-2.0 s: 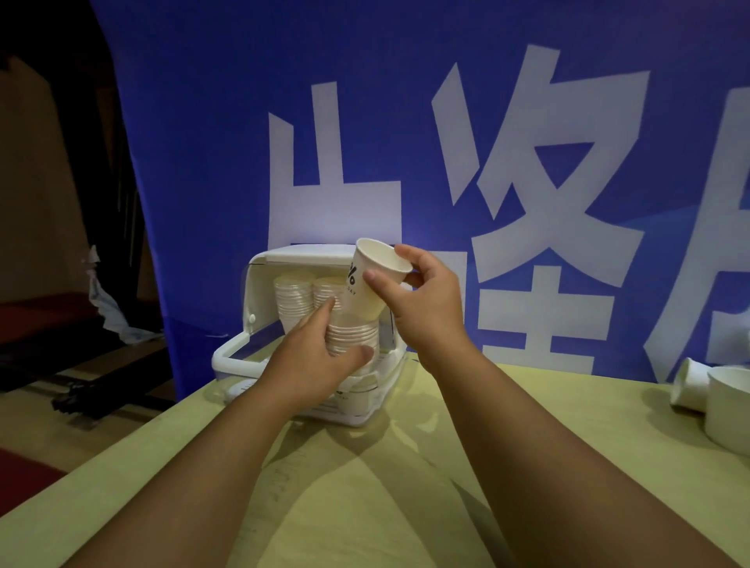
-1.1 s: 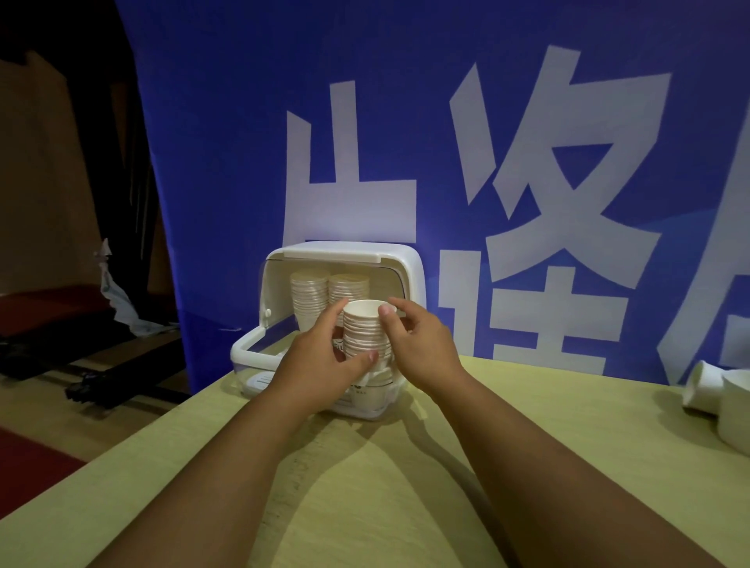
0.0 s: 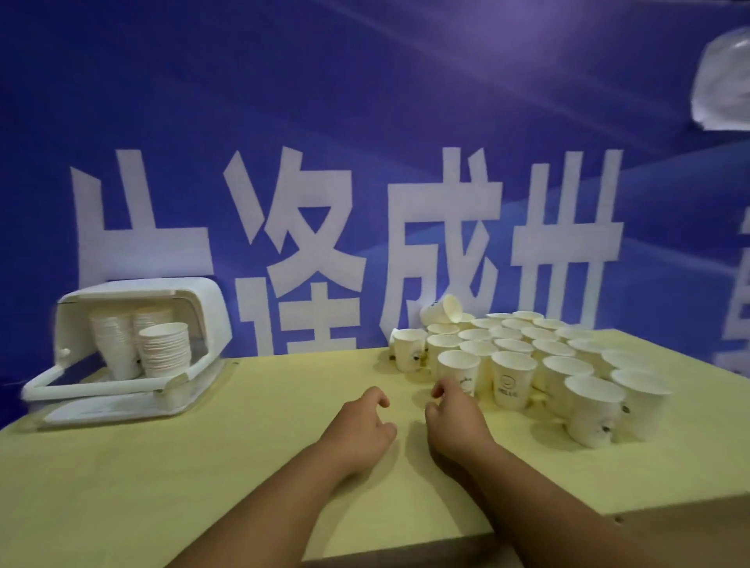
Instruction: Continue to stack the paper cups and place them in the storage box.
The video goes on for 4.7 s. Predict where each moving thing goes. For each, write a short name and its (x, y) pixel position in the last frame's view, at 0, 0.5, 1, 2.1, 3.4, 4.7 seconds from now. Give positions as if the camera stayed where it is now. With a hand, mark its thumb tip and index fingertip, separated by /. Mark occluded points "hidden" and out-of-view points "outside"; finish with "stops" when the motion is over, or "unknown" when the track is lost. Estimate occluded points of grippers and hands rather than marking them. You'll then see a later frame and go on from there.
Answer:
tall stack of paper cups: (168, 363) (168, 363) (168, 363) hidden (166, 359) (167, 345)
paper cup with small drawing and lettering: (458, 372) (458, 372) (401, 381) (176, 346) (160, 332) hidden
paper cup with hello smiley: (512, 378) (512, 378) (490, 384) (273, 322) (173, 303) (163, 319)
left hand: (394, 422)/(390, 406) (467, 420)/(459, 362) (407, 402)/(386, 399) (192, 339)/(151, 319) (179, 355)/(159, 324) (174, 355)/(159, 323)
right hand: (431, 399)/(431, 393) (500, 405)/(513, 370) (477, 410)/(486, 374) (260, 320)/(287, 305) (156, 308)/(191, 275) (191, 355)/(175, 338)

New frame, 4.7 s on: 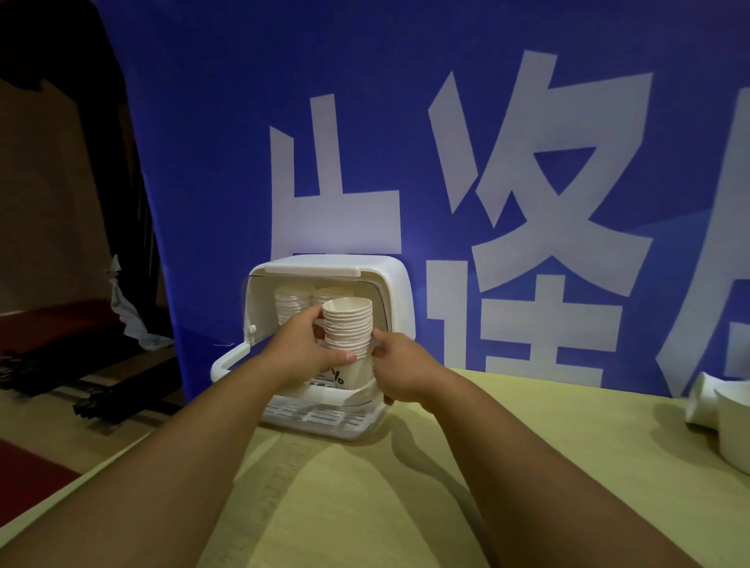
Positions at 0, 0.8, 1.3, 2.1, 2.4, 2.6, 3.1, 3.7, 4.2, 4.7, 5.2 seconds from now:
tall stack of paper cups: (348, 342) (357, 338) (370, 332) stops
paper cup with bear drawing: outside outside outside outside outside outside outside outside (472, 380) (336, 330) (348, 386)
paper cup with cartoon drawing: outside outside outside outside outside outside outside outside (553, 362) (429, 293) (382, 308)
left hand: (356, 360)/(342, 312) (359, 355)/(342, 373) (357, 359)/(368, 364) (555, 512)/(544, 536) outside outside outside outside (494, 405)/(452, 396) (350, 331)/(309, 290) (361, 374)/(335, 345)
right hand: (377, 363)/(358, 336) (382, 365)/(384, 356) (382, 368)/(385, 357) (659, 552)/(641, 507) outside outside outside outside (556, 381)/(583, 393) (429, 288)/(460, 278) (377, 317)/(394, 308)

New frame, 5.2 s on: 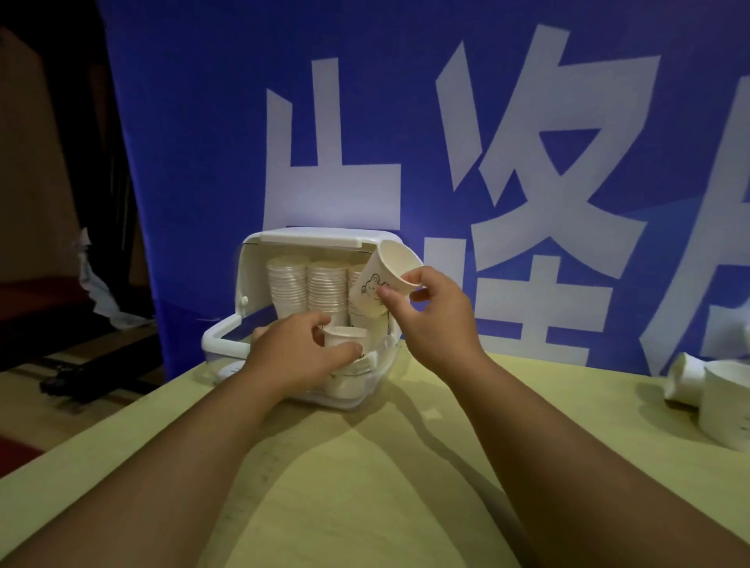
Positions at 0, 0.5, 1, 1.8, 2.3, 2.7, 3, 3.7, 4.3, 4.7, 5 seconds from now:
paper cup with bear drawing: (346, 357) (345, 371) (346, 373) (347, 370) (347, 370) (347, 370) (347, 370) (347, 370) (346, 374) stops
paper cup with cartoon drawing: (384, 279) (346, 334) (347, 340) (347, 336) (347, 336) (347, 336) (347, 336) (347, 336) hidden hidden hidden
paper cup with blue whale logo: (729, 404) (729, 404) (729, 404) (729, 404) (741, 404) (667, 409) (542, 400) (346, 288) (345, 334) (344, 338) hidden
paper cup with hello smiley: outside outside outside outside outside outside (711, 387) (443, 315) (393, 280) (360, 304) (346, 329)
left hand: (364, 343)/(333, 317) (368, 362)/(329, 301) (364, 361)/(332, 322) (582, 463)/(578, 438) (729, 449)/(736, 376) (707, 404)/(664, 398) (547, 365)/(525, 393) (344, 275)/(323, 290) (367, 349)/(350, 325) (364, 360)/(336, 326) (362, 358)/(336, 324)
right hand: (382, 285)/(398, 278) (377, 299)/(378, 277) (388, 347)/(376, 322) outside outside outside (721, 392)/outside (447, 300)/(465, 320) (401, 262)/(415, 281) (359, 293)/(377, 289) (362, 317)/(369, 304)

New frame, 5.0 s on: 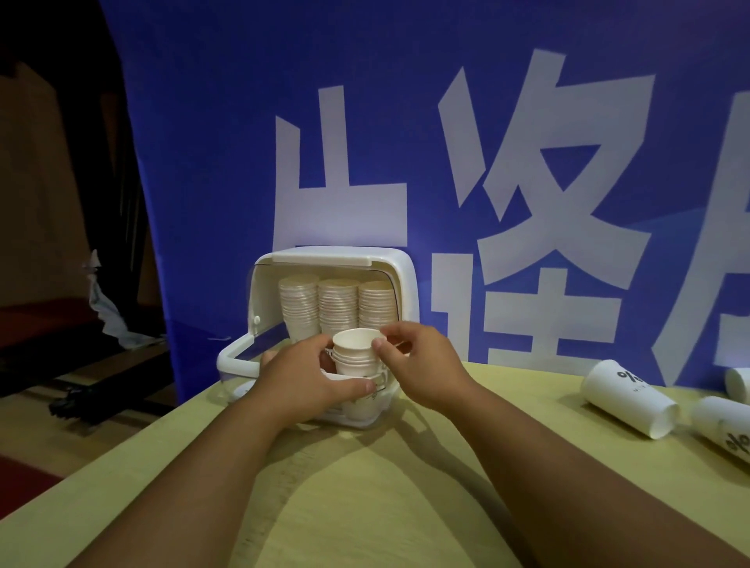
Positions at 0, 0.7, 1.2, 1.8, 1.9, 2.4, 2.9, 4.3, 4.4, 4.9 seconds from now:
paper cup with bear drawing: (359, 394) (335, 374) (319, 360) (319, 360) (319, 360) (319, 360) (319, 360) (338, 375) (346, 381) (353, 385)
paper cup with hello smiley: (357, 347) (331, 339) (313, 333) (313, 333) (313, 333) (313, 333) (313, 333) hidden hidden hidden
paper cup with percent logo: (629, 398) (629, 398) (629, 398) (618, 386) (616, 386) (586, 386) (433, 327) (333, 339) (343, 342) (353, 346)
paper cup with percent logo: (723, 427) (723, 427) outside outside outside outside (583, 323) (423, 298) (414, 294) (369, 316)
left hand: (376, 375)/(350, 342) (412, 383)/(402, 355) (478, 401)/(472, 389) (722, 445)/(658, 359) (717, 436)/(649, 349) (696, 441)/(624, 372) (460, 310)/(433, 334) (351, 346)/(325, 320) (360, 354)/(340, 327) (370, 359)/(346, 320)
right hand: (375, 335)/(381, 321) (490, 373)/(489, 381) outside outside outside outside (567, 350)/(583, 342) (437, 311)/(443, 299) (432, 299)/(440, 279) (386, 323)/(371, 306)

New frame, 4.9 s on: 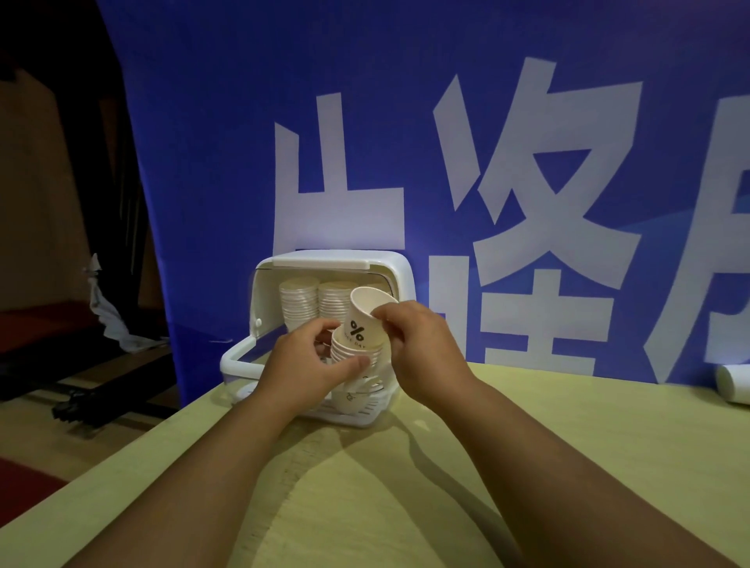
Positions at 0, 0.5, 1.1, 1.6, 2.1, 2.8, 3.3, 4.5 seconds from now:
paper cup with percent logo: (367, 319) (351, 341) (358, 340) (364, 340) hidden hidden hidden hidden
paper cup with bear drawing: (735, 383) (735, 383) (735, 383) (735, 383) (735, 383) (731, 388) (682, 392) (330, 293)
paper cup with round logo: outside outside outside outside outside outside outside (419, 276)
left hand: (369, 360)/(345, 323) (361, 355)/(338, 316) (383, 353)/(379, 362) (668, 494)/(656, 487) outside/(742, 376) outside (746, 417)/(708, 378) (356, 314)/(309, 263)
right hand: (383, 325)/(369, 309) (391, 381)/(349, 333) (468, 382)/(456, 388) (742, 491)/(733, 480) outside outside outside (411, 259)/(457, 236)

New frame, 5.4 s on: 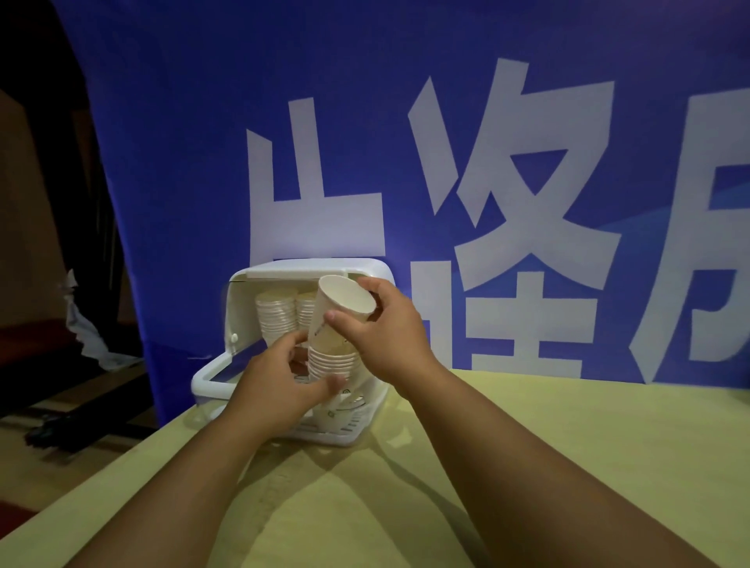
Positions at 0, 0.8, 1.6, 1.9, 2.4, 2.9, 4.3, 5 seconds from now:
paper cup with round logo: (340, 314) (327, 346) (328, 348) (328, 348) hidden hidden hidden hidden
paper cup with hello smiley: outside outside outside outside outside outside (383, 381) (315, 317)
paper cup with blue whale logo: hidden hidden hidden hidden hidden hidden (505, 393) (394, 297)
left hand: (344, 378)/(319, 333) (334, 372)/(316, 329) (471, 423)/(454, 447) (708, 552)/outside outside outside (420, 385)/(360, 335) (339, 315)/(296, 282)
right hand: (327, 308)/(359, 272) (343, 333)/(346, 323) (510, 393)/(510, 403) outside unknown

